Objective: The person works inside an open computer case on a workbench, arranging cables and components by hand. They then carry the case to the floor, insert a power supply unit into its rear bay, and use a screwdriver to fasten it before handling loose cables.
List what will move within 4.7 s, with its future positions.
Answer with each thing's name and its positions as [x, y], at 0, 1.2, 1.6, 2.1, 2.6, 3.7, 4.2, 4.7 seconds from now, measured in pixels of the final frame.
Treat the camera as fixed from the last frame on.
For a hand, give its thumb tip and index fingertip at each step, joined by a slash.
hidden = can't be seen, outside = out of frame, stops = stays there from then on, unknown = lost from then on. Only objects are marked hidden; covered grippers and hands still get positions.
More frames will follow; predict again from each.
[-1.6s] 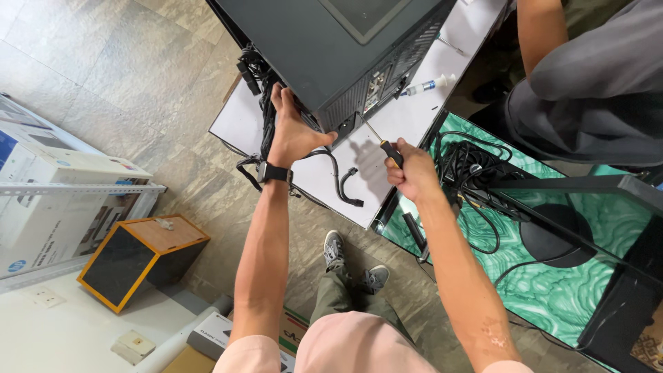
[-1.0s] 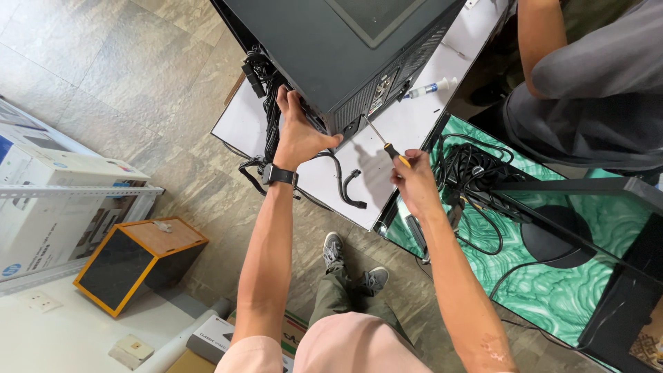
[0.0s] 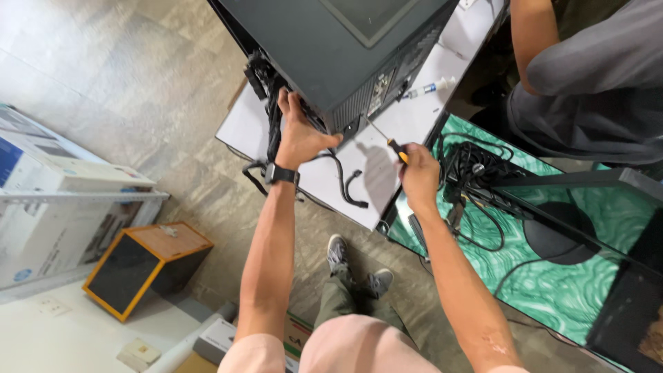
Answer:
black and yellow screwdriver: [391, 142] [390, 144] [392, 142] [390, 144] [390, 144] [409, 147] [462, 167] [474, 188]
left hand: [340, 135]/[307, 91] [340, 134]/[307, 92] [341, 135]/[310, 89] [342, 135]/[311, 91] [341, 134]/[311, 92] [346, 134]/[300, 98] [409, 203]/[412, 201] [432, 208]/[435, 202]
right hand: [411, 150]/[401, 152] [406, 158]/[402, 157] [403, 159]/[401, 158] [398, 158]/[402, 156] [395, 155]/[401, 154] [413, 155]/[410, 158] [472, 179]/[463, 174] [480, 201]/[477, 193]

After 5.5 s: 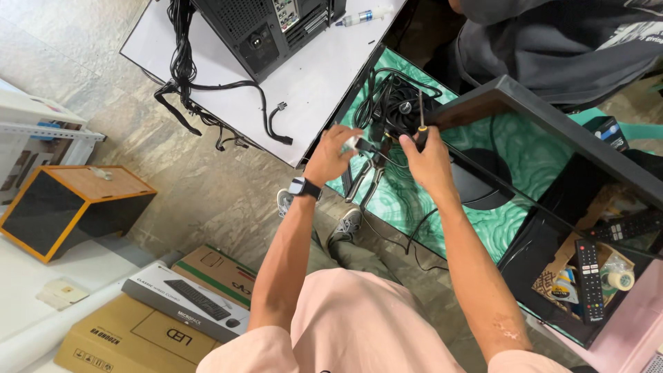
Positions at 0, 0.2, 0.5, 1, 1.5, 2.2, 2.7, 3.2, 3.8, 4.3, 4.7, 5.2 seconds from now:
black and yellow screwdriver: [423, 127] [411, 132] [409, 138] [406, 130] [392, 132] [368, 134] [345, 136] [336, 132] [318, 131] [303, 134] [301, 129] [299, 121]
small screw: hidden hidden hidden hidden hidden hidden [323, 116] [311, 109] [293, 110] [279, 114] [276, 100] [279, 92]
left hand: [355, 153]/[361, 134] [353, 144]/[354, 121] [362, 149]/[351, 152] [363, 154]/[367, 153] [368, 153]/[368, 153] [352, 118]/[358, 122] [319, 103]/[328, 103] [305, 103]/[312, 100] [285, 101]/[296, 102] [269, 100]/[278, 103] [271, 90]/[282, 92] [274, 84]/[286, 81]
right hand: [403, 139]/[419, 140] [396, 143]/[408, 140] [394, 149]/[407, 145] [391, 143]/[406, 137] [383, 144]/[396, 136] [364, 148]/[375, 142] [343, 148]/[351, 142] [335, 143]/[343, 133] [317, 139]/[322, 131] [304, 141]/[309, 131] [300, 137]/[303, 132] [294, 125]/[301, 117]

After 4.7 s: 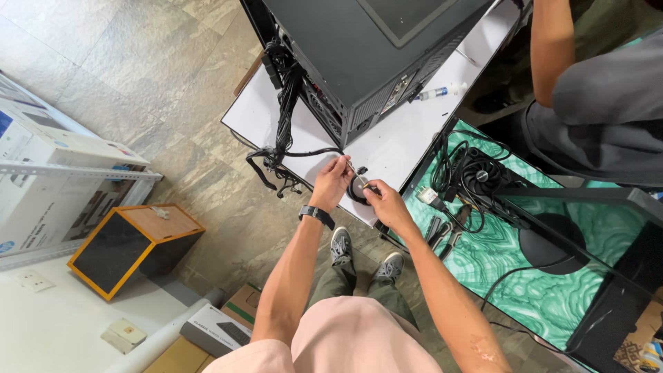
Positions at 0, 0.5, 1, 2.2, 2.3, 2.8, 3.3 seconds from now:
left hand: [344, 151]/[352, 152] [346, 145]/[355, 142] [345, 143]/[354, 142] [357, 148]/[365, 149] stops
right hand: [365, 192]/[366, 186] [361, 182]/[365, 173] [360, 176]/[366, 166] [386, 171]/[378, 177] [386, 170]/[376, 181] [373, 174]/[373, 172] [386, 171]/[376, 178]

